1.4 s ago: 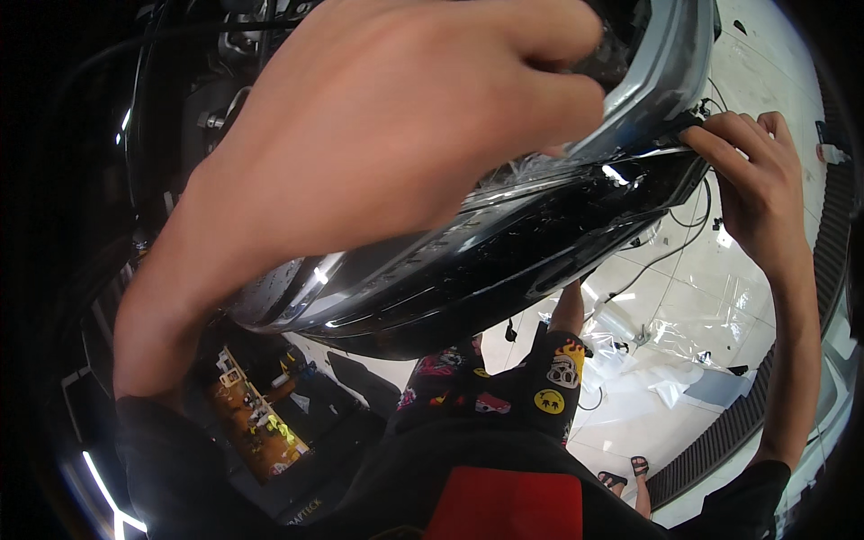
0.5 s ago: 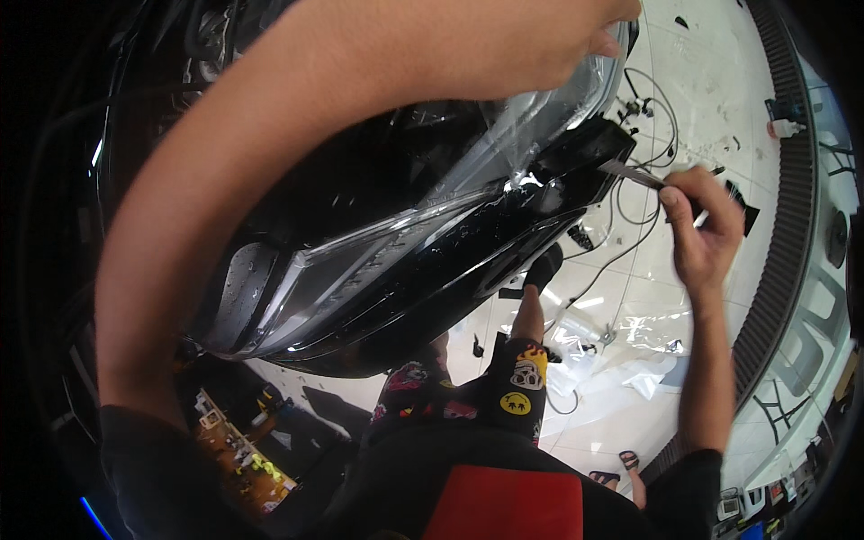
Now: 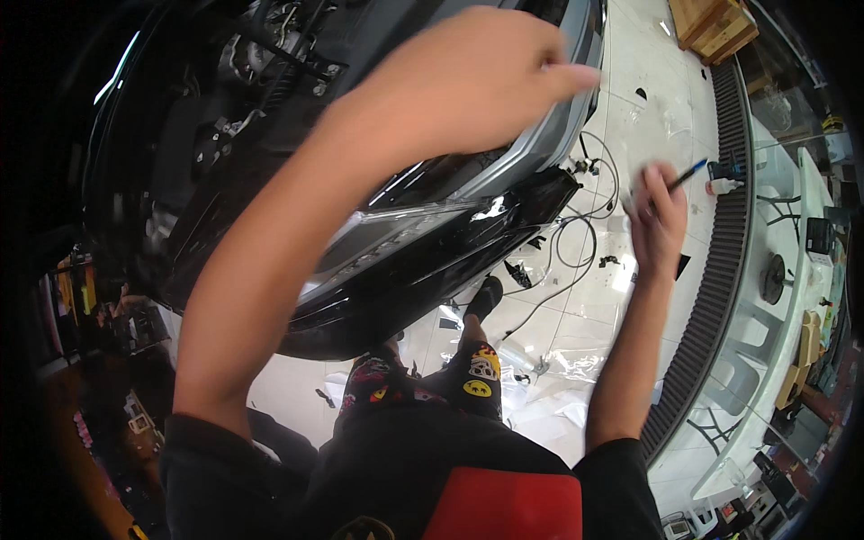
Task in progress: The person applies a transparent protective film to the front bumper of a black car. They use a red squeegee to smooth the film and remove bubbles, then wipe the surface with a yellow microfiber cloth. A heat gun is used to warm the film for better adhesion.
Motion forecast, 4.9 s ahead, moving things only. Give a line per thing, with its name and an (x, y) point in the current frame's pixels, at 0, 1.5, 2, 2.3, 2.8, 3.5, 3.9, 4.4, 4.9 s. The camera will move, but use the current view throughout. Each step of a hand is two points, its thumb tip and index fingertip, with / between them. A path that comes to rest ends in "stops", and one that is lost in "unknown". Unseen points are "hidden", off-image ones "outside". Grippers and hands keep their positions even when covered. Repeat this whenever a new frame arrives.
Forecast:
red squeegee: (508, 506) (460, 249) (482, 250) (451, 260) (438, 241) (446, 223) (412, 262) (466, 230) (461, 236)
slim metal utility knife with blue tip: (674, 184) (175, 287) stops
left hand: (572, 85)/(539, 82) (173, 258)/(189, 249) stops
right hand: (651, 177)/(648, 175) (434, 257)/(417, 233) (443, 260)/(422, 231) (426, 275)/(391, 243) (425, 255)/(385, 224) (437, 243)/(388, 212) (413, 292)/(370, 248) (460, 257)/(429, 212) (456, 263)/(418, 223)

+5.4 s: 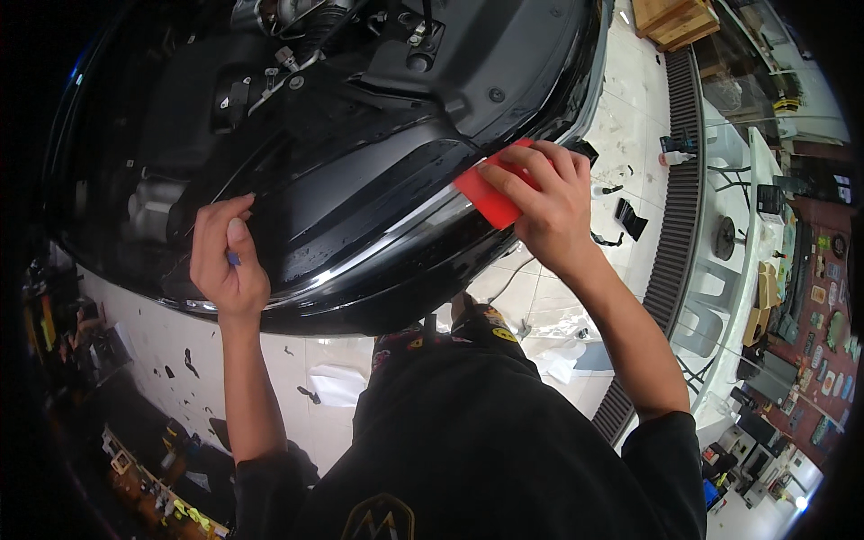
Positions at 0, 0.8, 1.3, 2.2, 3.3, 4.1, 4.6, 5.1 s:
red squeegee: (494, 189) (497, 195) (500, 183) (515, 184) (485, 402) (565, 405) stops
slim metal utility knife with blue tip: (232, 258) (238, 259) (239, 255) (235, 257) (232, 259) (378, 276) (483, 287) (544, 210)
left hand: (237, 214)/(246, 196) (243, 218)/(253, 201) (246, 215)/(256, 199) (241, 217)/(249, 202) (236, 218)/(246, 206) (250, 238)/(260, 229) (509, 282)/(468, 224) (481, 276)/(479, 190)
right hand: (515, 200)/(490, 170) (524, 225)/(506, 179) (524, 198)/(507, 161) (546, 198)/(534, 167) (570, 386)/(530, 344) (486, 311)/(483, 266) (490, 308)/(476, 291) (544, 214)/(520, 170)

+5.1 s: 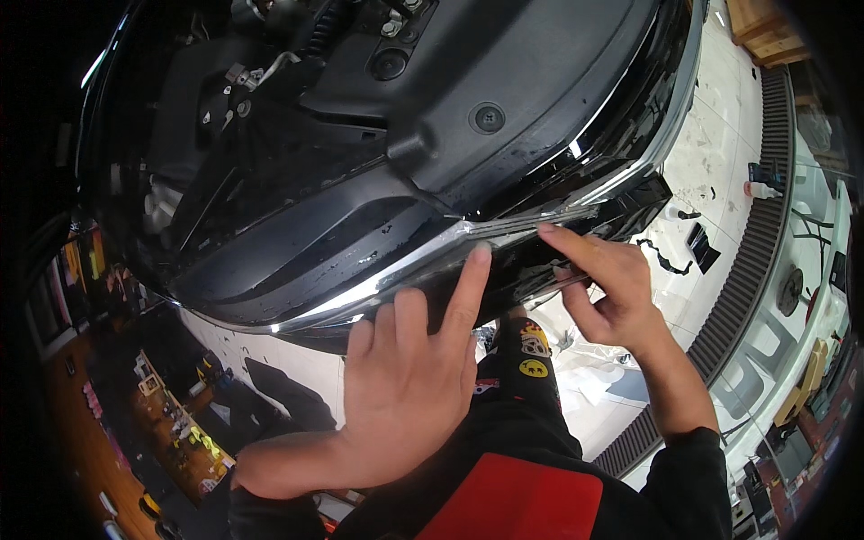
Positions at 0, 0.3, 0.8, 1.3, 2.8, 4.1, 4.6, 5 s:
slim metal utility knife with blue tip: (567, 282) (598, 273) (607, 272) (612, 217) (601, 301) (590, 255) (541, 252) (517, 246)
left hand: (460, 353)/(467, 255) (440, 330)/(474, 252) (483, 337)/(488, 238) (503, 321)/(477, 230) (495, 327)/(453, 238) (468, 338)/(433, 251) (481, 341)/(447, 256) (478, 334)/(455, 250)
right hand: (571, 281)/(542, 224) (602, 275)/(585, 225) (605, 284)/(607, 258) (625, 230)/(616, 212) (610, 313)/(606, 296) (622, 284)/(597, 252) (577, 281)/(570, 252) (561, 279)/(548, 249)

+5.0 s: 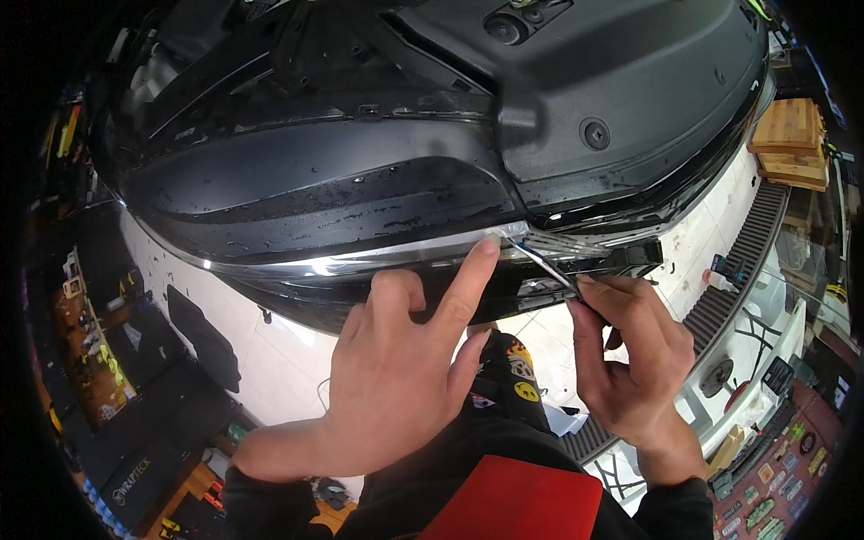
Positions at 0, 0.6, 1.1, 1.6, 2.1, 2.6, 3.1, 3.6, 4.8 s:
slim metal utility knife with blue tip: (551, 269) (546, 269) (545, 268) (542, 272) (539, 280) (553, 275) (561, 274) (568, 267) (577, 262)
left hand: (469, 343)/(488, 250) (466, 345)/(480, 248) (465, 346)/(478, 249) (461, 348)/(474, 249) (456, 352)/(471, 251) (453, 351)/(470, 250) (446, 352)/(475, 257) (449, 356)/(463, 253) (449, 357)/(464, 255)
right hand: (579, 313)/(589, 284) (574, 313)/(581, 282) (574, 315)/(582, 284) (580, 313)/(582, 281) (581, 335)/(582, 286) (601, 302)/(601, 280) (602, 289)/(602, 271) (599, 286)/(604, 255) (610, 269)/(614, 254)

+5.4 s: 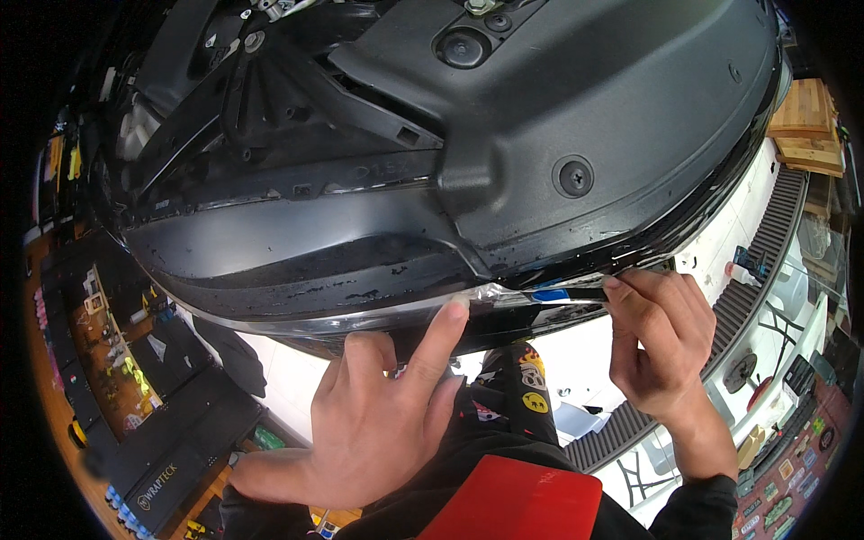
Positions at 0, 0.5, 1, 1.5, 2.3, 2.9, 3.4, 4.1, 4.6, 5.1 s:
red squeegee: (516, 502) (516, 502) (516, 502) (516, 502) (516, 502) (516, 502) (459, 256) (519, 255) (544, 221) (525, 228)
slim metal utility knife with blue tip: (578, 294) (580, 292) (553, 315) (545, 280) (684, 358) (329, 441) (276, 418) (262, 424) (345, 436) (355, 441)
left hand: (447, 389)/(449, 299) (446, 387)/(451, 299) (447, 378)/(451, 289) (466, 381)/(472, 296) (478, 423)/(489, 357) (343, 437)/(419, 417) (292, 417)/(342, 410) (274, 423)/(320, 404) (305, 440)/(346, 413) (333, 450)/(372, 420)
right hand: (616, 303)/(615, 288) (618, 308)/(618, 292) (533, 312)/(541, 282) (532, 289)/(541, 277) (647, 345)/(662, 338) outside (451, 383)/(409, 352) (522, 376)/(502, 347) (565, 333)/(575, 298) (558, 335)/(562, 301)

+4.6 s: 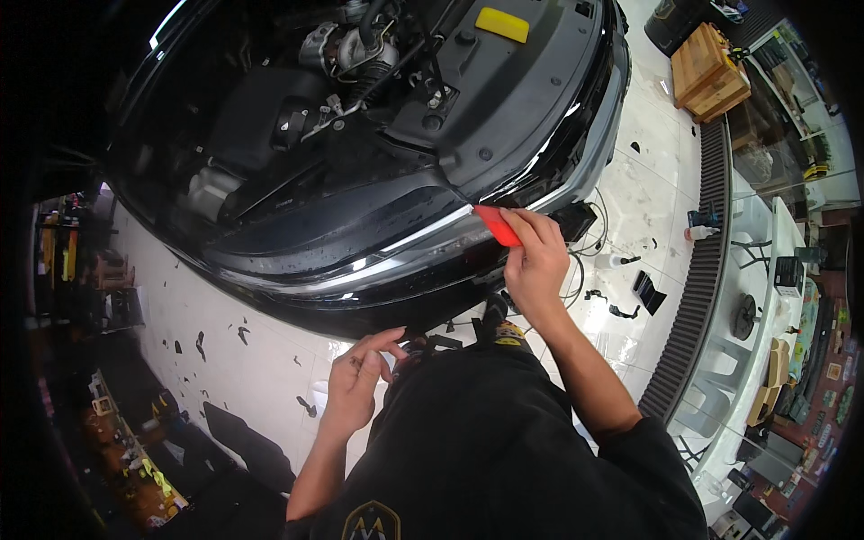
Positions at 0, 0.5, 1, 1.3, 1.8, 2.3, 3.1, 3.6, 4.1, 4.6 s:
red squeegee: (498, 225) (491, 235) (398, 289) (423, 276) (466, 233) (339, 348) (278, 286) (264, 256) (267, 271) (252, 254)
slim metal utility knife with blue tip: (402, 346) (411, 347) hidden hidden hidden (285, 370) (237, 270) (223, 274) (226, 284) (206, 278)
yellow microfiber cloth: outside outside outside outside outside outside outside outside outside (640, 241)
left hand: (375, 350)/(400, 333) (397, 351)/(419, 332) (391, 356)/(413, 343) (349, 365)/(372, 354) (295, 355)/(318, 345) (300, 364)/(309, 356) (259, 242)/(277, 247) (224, 251)/(245, 231) (230, 255)/(250, 245) (206, 261)/(223, 237)
right hand: (516, 245)/(505, 211) (514, 251)/(502, 220) (419, 301)/(382, 277) (430, 296)/(393, 269) (481, 249)/(446, 224) (316, 363)/(318, 349) (408, 337)/(401, 319) outside outside (647, 232)/(633, 226)

